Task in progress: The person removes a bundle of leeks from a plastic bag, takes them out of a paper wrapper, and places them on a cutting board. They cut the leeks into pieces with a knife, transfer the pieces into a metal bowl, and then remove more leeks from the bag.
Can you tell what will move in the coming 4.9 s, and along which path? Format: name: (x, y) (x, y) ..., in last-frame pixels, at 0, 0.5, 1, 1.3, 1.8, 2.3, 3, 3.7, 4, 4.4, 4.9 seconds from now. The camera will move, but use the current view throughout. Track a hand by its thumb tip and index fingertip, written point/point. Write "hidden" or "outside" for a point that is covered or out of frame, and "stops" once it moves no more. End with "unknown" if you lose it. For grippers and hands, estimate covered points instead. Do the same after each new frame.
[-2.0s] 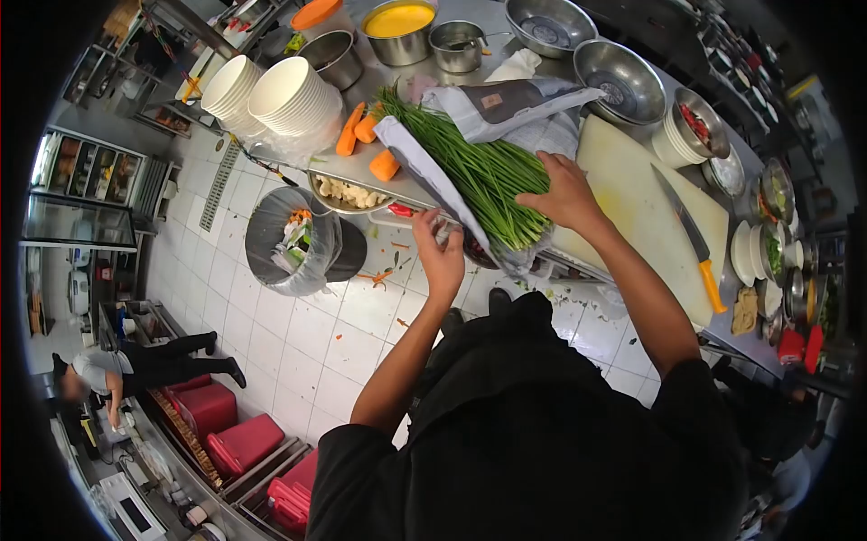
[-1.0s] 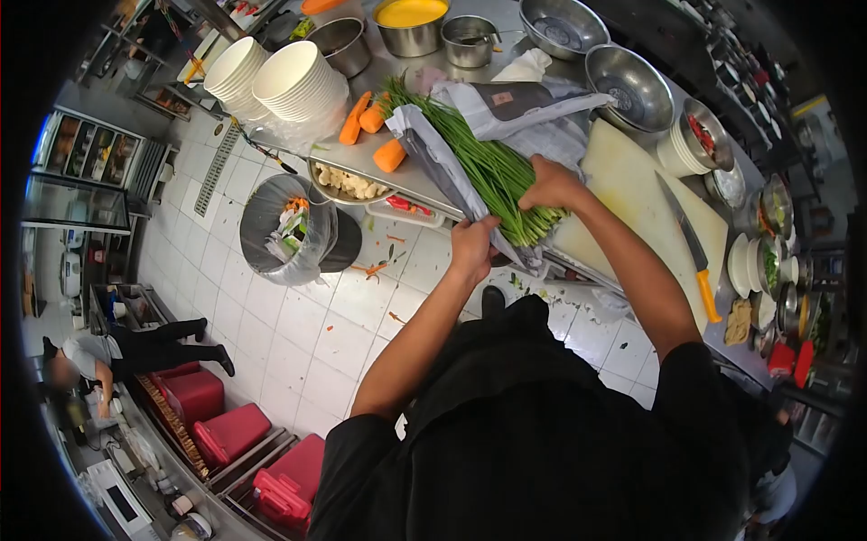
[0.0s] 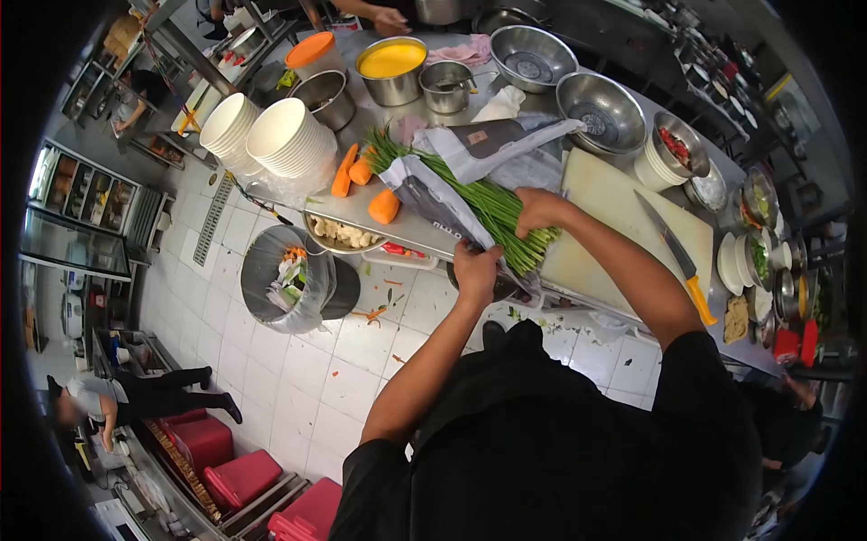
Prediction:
bunch of thin green stalks: (477, 197) (476, 199) (498, 206) stops
left hand: (499, 250)/(472, 238) (501, 248)/(484, 232) (496, 258)/(486, 249) (487, 286)/(466, 259) (569, 423)/(572, 403) outside outside outside outside (683, 537)/(689, 533) (658, 473)/(659, 463)
right hand: (521, 236)/(520, 207) (528, 225)/(522, 197) (530, 214)/(529, 182) (608, 250)/(610, 248) (633, 481)/(632, 476) outside outside outside outside outside outside

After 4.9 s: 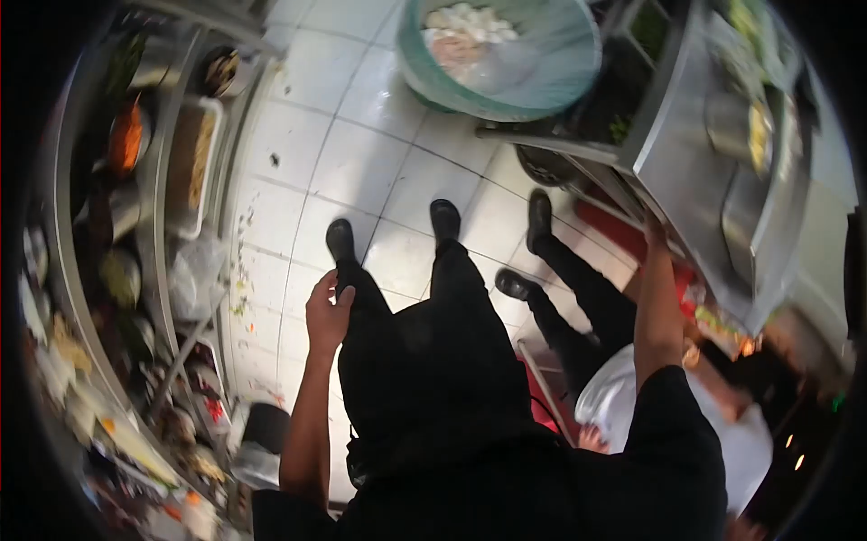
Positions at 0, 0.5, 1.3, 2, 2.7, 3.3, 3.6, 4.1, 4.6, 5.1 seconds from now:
clear plastic bag of leeks: hidden hidden (597, 270) (222, 498) (183, 515) (158, 500) (144, 485) (139, 476) (146, 487) (143, 481)
left hand: (351, 290)/(334, 271) (483, 270)/(466, 246) (506, 354)/(493, 326) (245, 530)/(239, 500) (191, 529)/(185, 514) (160, 509)/(153, 497) (143, 490)/(137, 479) (141, 488)/(133, 480) (161, 500)/(156, 496) (145, 502)/(143, 499)
right hand: (650, 199)/(654, 200) (686, 195)/(680, 188) (651, 325)/(639, 289) (225, 540)/(205, 522) (176, 536)/(174, 534) (167, 523)/(165, 521) (158, 509)/(155, 503) (151, 493)/(145, 484) (159, 503)/(157, 503) (155, 489)/(152, 486)

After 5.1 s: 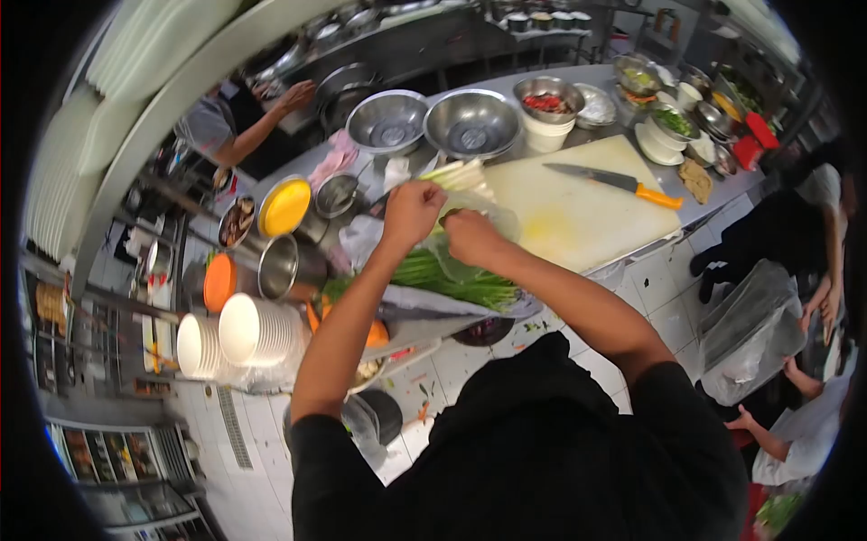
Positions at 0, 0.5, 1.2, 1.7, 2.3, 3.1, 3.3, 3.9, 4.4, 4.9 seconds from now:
clear plastic bag of leeks: (463, 210) (458, 204) (447, 202) (459, 207) stops
knife with orange handle: (616, 180) (616, 180) (616, 180) (616, 180) (621, 183) (638, 211) (639, 211) (641, 221) (649, 227) (630, 221)
handful of leek stalks: hidden hidden (449, 222) (579, 200) (605, 207) (602, 205) (595, 207) (591, 212) (589, 214) (583, 210)
left hand: (442, 195)/(436, 193) (435, 185)/(432, 183) (434, 168)/(434, 163) (611, 233)/(608, 196) (610, 218)/(599, 201) (610, 221)/(595, 192) (602, 225)/(594, 200) stops
right hand: (450, 237)/(449, 231) (453, 222)/(455, 222) (492, 238)/(489, 232) (607, 214)/(594, 200) (654, 202)/(649, 184) (664, 248)/(663, 233) (664, 249)/(663, 234) (666, 261)/(667, 247) (677, 268)/(677, 255) (656, 260)/(661, 254)

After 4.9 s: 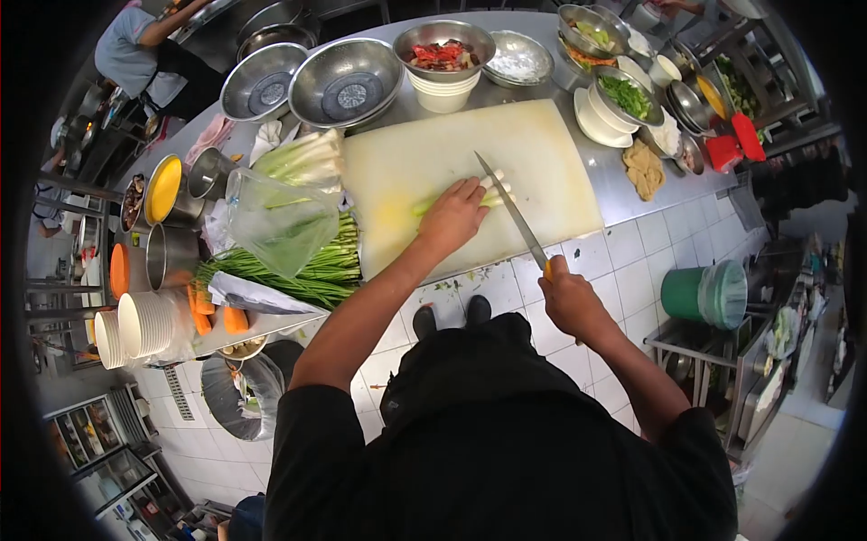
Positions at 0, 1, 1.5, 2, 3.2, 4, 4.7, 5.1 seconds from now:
knife with orange handle: (520, 222) (502, 215) (493, 201) (492, 210) (477, 228) (463, 220) (463, 191) (495, 198)
handful of leek stalks: (461, 197) (463, 195) (466, 196) (465, 210) (461, 206) (442, 219) (440, 221) (466, 209)
left hand: (485, 211)/(481, 191) (474, 209)/(471, 189) (474, 212)/(472, 193) (462, 210)/(459, 202) (453, 207)/(450, 205) (423, 200)/(423, 196) (434, 233)/(428, 211) (464, 237)/(460, 209)
right hand: (543, 280)/(555, 272) (525, 278)/(536, 270) (512, 243)/(522, 234) (509, 254)/(522, 242) (490, 274)/(505, 268) (471, 262)/(486, 258) (475, 231)/(490, 225) (508, 251)/(522, 245)

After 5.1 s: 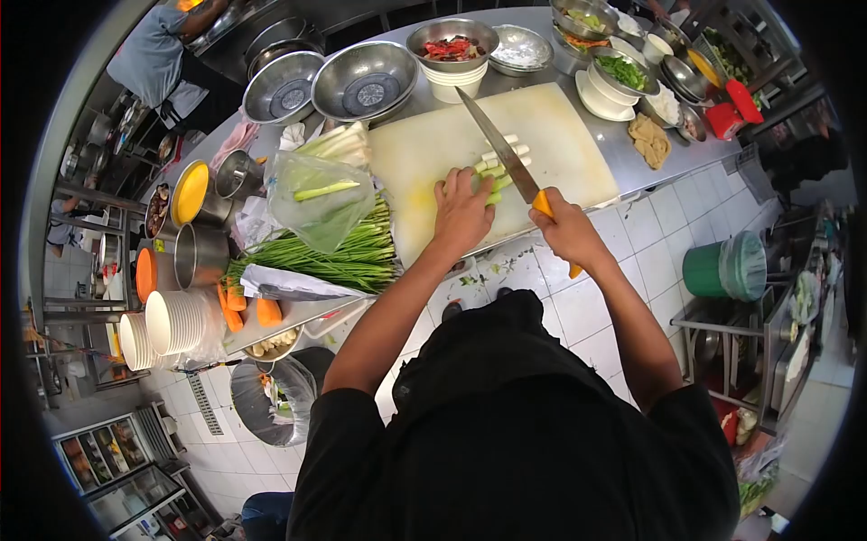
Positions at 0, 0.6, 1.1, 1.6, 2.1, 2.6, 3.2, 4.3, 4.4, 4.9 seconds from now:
knife with orange handle: (516, 169) (501, 197) (486, 194) (470, 199) (456, 178) (450, 187) (482, 197) (514, 192) stops
handful of leek stalks: (490, 180) (486, 182) (482, 183) (482, 178) (484, 172) (491, 168) (511, 153) stops
left hand: (491, 208)/(485, 182) (467, 219)/(459, 186) (460, 220)/(454, 204) (458, 215)/(453, 204) (455, 214)/(450, 202) (454, 210)/(450, 196) (408, 204)/(402, 188) (339, 177)/(336, 155) stops
right hand: (534, 212)/(546, 208) (521, 237)/(532, 225) (505, 235)/(517, 225) (492, 236)/(503, 227) (477, 209)/(487, 203) (468, 229)/(481, 221) (510, 240)/(519, 229) (536, 228)/(547, 219) stops

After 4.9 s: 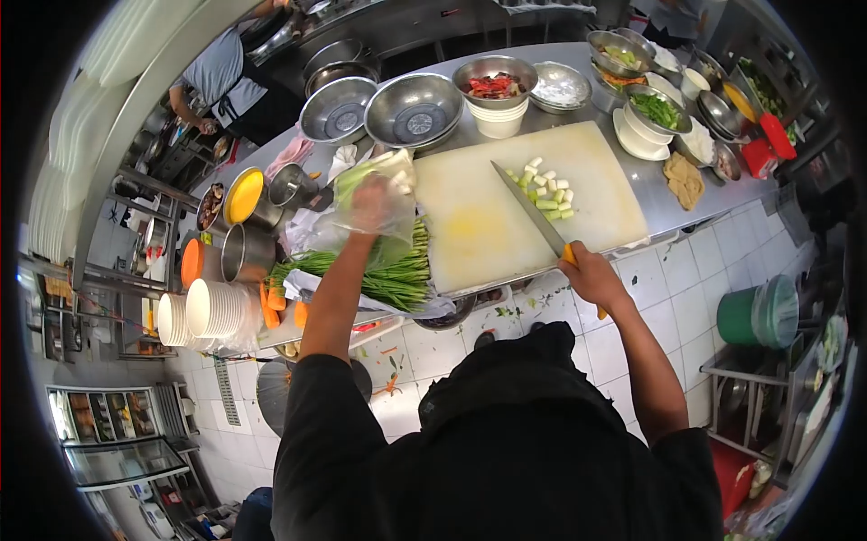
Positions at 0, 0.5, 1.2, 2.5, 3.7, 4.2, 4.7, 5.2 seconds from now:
knife with orange handle: (546, 229) (547, 228) (554, 222) (535, 219) (531, 240) (525, 232) (520, 211) (517, 241)
handful of leek stalks: (375, 181) (349, 210) (488, 227) (480, 227) stops
left hand: (387, 195)/(384, 184) (369, 212)/(364, 195) (515, 237)/(511, 203) (509, 231)/(501, 206) (497, 224)/(494, 212) (500, 223)/(498, 215) (494, 218)/(491, 207) (492, 222)/(490, 215)
right hand: (563, 264)/(575, 257) (564, 262)/(574, 256) (572, 253)/(579, 241) (547, 257)/(557, 247) (547, 275)/(558, 264) (534, 267)/(548, 260) (533, 243)/(547, 238) (528, 274)/(542, 269)

